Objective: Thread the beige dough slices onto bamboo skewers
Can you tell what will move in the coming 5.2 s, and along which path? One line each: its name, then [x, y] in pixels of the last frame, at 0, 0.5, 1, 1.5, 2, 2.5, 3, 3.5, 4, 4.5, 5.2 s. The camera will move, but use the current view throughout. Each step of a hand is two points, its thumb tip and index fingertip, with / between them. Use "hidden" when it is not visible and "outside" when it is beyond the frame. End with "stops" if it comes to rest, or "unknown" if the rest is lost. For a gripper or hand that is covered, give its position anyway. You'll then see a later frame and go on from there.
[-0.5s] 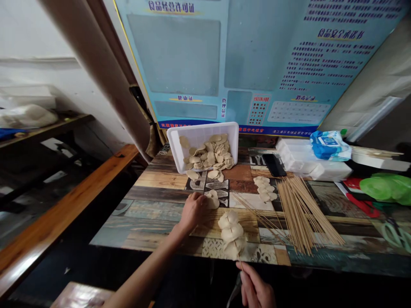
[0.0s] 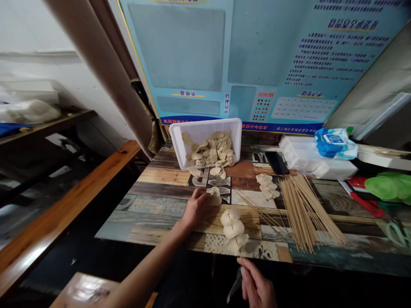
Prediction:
bamboo skewer with beige dough slices: [235, 233] [234, 233] [235, 233] [231, 234] [230, 234] [231, 233] [231, 233] [230, 233] [230, 234] [227, 230] [227, 232]
beige dough slice: [214, 198] [213, 199] [212, 200] [217, 202] [222, 203] [224, 205] [221, 203] [222, 203] [220, 206] stops
left hand: [208, 198]/[211, 197] [208, 202]/[206, 204] [209, 201]/[203, 201] [215, 198]/[211, 197] [220, 200]/[220, 197] [222, 204]/[222, 199] [221, 207]/[220, 198] [220, 205]/[220, 198] [221, 209]/[220, 204] [221, 208]/[220, 202] [218, 209]/[220, 204]
right hand: [244, 269]/[235, 259] [243, 269]/[235, 260] [244, 269]/[236, 260] [240, 270]/[232, 261] [239, 270]/[231, 262] [242, 272]/[234, 259] [241, 271]/[234, 258] [240, 273]/[233, 259] [240, 272]/[234, 257] [236, 266]/[230, 252] [238, 270]/[230, 258]

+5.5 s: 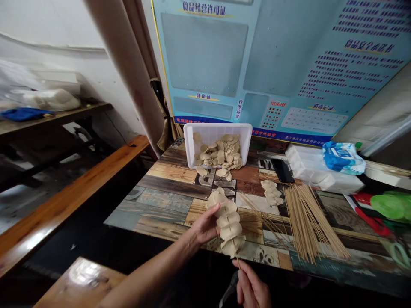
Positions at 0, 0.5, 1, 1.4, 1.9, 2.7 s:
bamboo skewer with beige dough slices: [231, 232] [233, 237] [238, 232] [274, 197] stops
beige dough slice: [227, 209] [229, 214] [233, 212] [270, 184] [272, 184] [275, 187]
left hand: [222, 205]/[230, 206] [233, 218]/[235, 216] [238, 233]/[237, 221] [236, 226]/[234, 214] [219, 212]/[217, 206] [218, 207]/[216, 201]
right hand: [240, 270]/[231, 261] [240, 270]/[231, 263] [242, 263]/[233, 258] [280, 218]/[273, 218] [285, 212]/[282, 211] [290, 227]/[285, 225]

